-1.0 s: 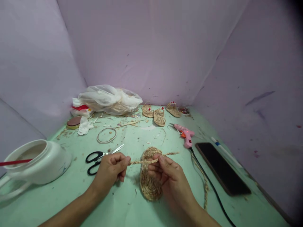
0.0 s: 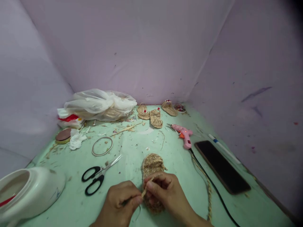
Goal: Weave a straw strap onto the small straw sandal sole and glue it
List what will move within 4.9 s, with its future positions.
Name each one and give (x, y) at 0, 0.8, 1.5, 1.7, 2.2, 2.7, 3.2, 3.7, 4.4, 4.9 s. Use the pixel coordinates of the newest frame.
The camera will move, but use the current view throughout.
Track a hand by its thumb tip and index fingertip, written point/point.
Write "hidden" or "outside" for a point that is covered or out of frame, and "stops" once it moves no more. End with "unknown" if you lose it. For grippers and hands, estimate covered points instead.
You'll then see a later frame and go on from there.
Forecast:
braided straw strap: (146, 189) (146, 198) (129, 221) (142, 200) (147, 208) (150, 194) (150, 188) (150, 206) (148, 194) (157, 178)
left hand: (143, 196)/(142, 209) (135, 195)/(139, 200) unknown
right hand: (146, 182)/(145, 185) (149, 187)/(146, 193) (146, 195)/(143, 182) (144, 198)/(141, 181) (146, 198)/(150, 205) (158, 179)/(158, 180) (153, 184)/(156, 186) (148, 186)/(156, 189) (149, 197)/(146, 193) (161, 170)/(159, 170)

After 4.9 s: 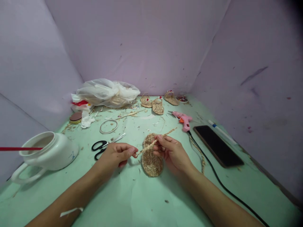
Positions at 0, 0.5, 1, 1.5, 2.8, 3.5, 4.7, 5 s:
braided straw strap: (154, 143) (155, 147) (156, 157) (146, 156) (148, 146) stops
left hand: (136, 148)/(137, 154) (143, 165)/(140, 172) (140, 168)/(136, 171) (145, 155)/(147, 159) (146, 149)/(145, 149) (148, 148)/(145, 147) (146, 148)/(149, 149) (142, 151)/(147, 151)
right hand: (157, 135)/(156, 138) (144, 154)/(144, 161) outside (150, 159)/(145, 159) (153, 148)/(149, 148) (153, 147)/(148, 149) (152, 149)/(148, 149) (151, 150)/(147, 149)

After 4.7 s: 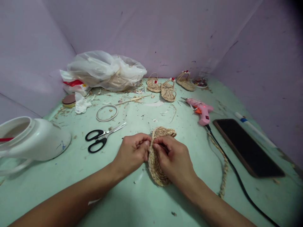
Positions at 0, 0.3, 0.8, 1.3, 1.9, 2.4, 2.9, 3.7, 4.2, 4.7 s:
braided straw strap: (153, 140) (151, 142) (151, 141) (165, 142) (179, 159) (180, 164) (182, 166) (175, 182) (186, 170) (183, 165)
woven straw sandal sole: (160, 158) (158, 157) (159, 157) (156, 152) (156, 163) (161, 164) (164, 166) (160, 175) (160, 167) (162, 160)
left hand: (150, 144)/(154, 145) (145, 146)/(151, 146) (147, 143)/(151, 146) (142, 141)/(146, 143) (152, 142)/(149, 142) (150, 140)/(148, 143) (153, 139)/(153, 144) (157, 140)/(152, 148) (155, 140)/(152, 142) (146, 135)/(144, 132)
right hand: (158, 145)/(153, 145) (157, 147)/(151, 144) (158, 143)/(153, 142) (172, 160)/(184, 171) (164, 150)/(160, 134) (168, 150)/(163, 130) (172, 150)/(164, 134) (166, 154)/(163, 143) (163, 147)/(162, 139) (164, 143)/(164, 136)

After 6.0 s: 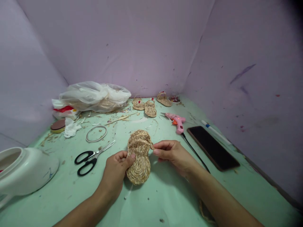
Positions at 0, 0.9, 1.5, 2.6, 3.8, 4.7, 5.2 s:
braided straw strap: (143, 143) (147, 146) (145, 154) (140, 156) (142, 154) (142, 156) (137, 151)
woven straw sandal sole: (139, 157) (142, 160) (140, 162) (136, 166) (136, 168) (137, 170) (138, 167)
left hand: (139, 155)/(134, 159) (138, 160)/(150, 146) (138, 158)/(148, 153) (138, 160)/(141, 159) (139, 153)/(142, 160) (139, 154)/(143, 155) (126, 149)/(126, 151)
right hand: (151, 152)/(153, 149) (146, 155)/(144, 151) (141, 154)/(141, 151) (141, 153)/(139, 154) (141, 155)/(144, 154) (143, 157)/(143, 156) (145, 151)/(148, 153)

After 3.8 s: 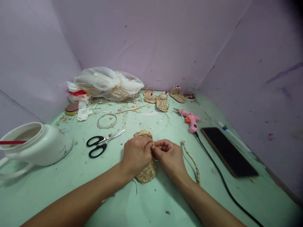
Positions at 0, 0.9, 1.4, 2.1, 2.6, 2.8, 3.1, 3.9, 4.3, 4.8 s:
braided straw strap: (152, 146) (152, 148) (148, 143) (147, 141) (146, 139) (145, 135) (145, 138) (150, 146) (147, 145) (146, 134)
woven straw sandal sole: (145, 159) (145, 160) (148, 158) (148, 159) (144, 158) (141, 155) (144, 157) (151, 161) (151, 161) (143, 154)
left hand: (149, 145)/(151, 152) (149, 145)/(152, 147) (137, 139)/(136, 141) (145, 147)/(145, 139) (143, 147)/(145, 139) (141, 144)/(142, 136) (145, 146)/(145, 138) (145, 152)/(141, 140) (147, 158)/(146, 135) (142, 146)/(141, 129)
right hand: (151, 147)/(154, 146) (153, 149)/(153, 149) (156, 144)/(159, 146) (156, 143)/(156, 145) (155, 145)/(159, 146) (156, 147)/(158, 148) (172, 141)/(170, 134) (159, 147)/(156, 146) (156, 147)/(156, 142) (162, 143)/(160, 140)

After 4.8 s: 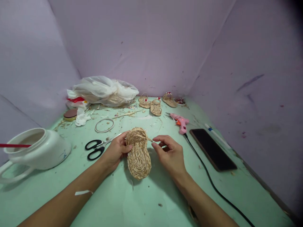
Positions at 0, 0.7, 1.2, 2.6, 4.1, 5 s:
braided straw strap: (140, 136) (137, 142) (136, 142) (140, 152) (143, 146) (144, 143)
woven straw sandal sole: (138, 154) (133, 162) (135, 159) (140, 167) (145, 163) (143, 163)
left hand: (137, 147)/(136, 132) (142, 149)/(136, 140) (139, 147)/(133, 138) (141, 158)/(145, 145) (142, 159)/(139, 147) (137, 150)/(143, 137)
right hand: (154, 143)/(153, 140) (145, 150)/(147, 149) (148, 148)/(146, 141) (147, 151)/(146, 152) (146, 153)/(147, 151) (151, 148)/(145, 134)

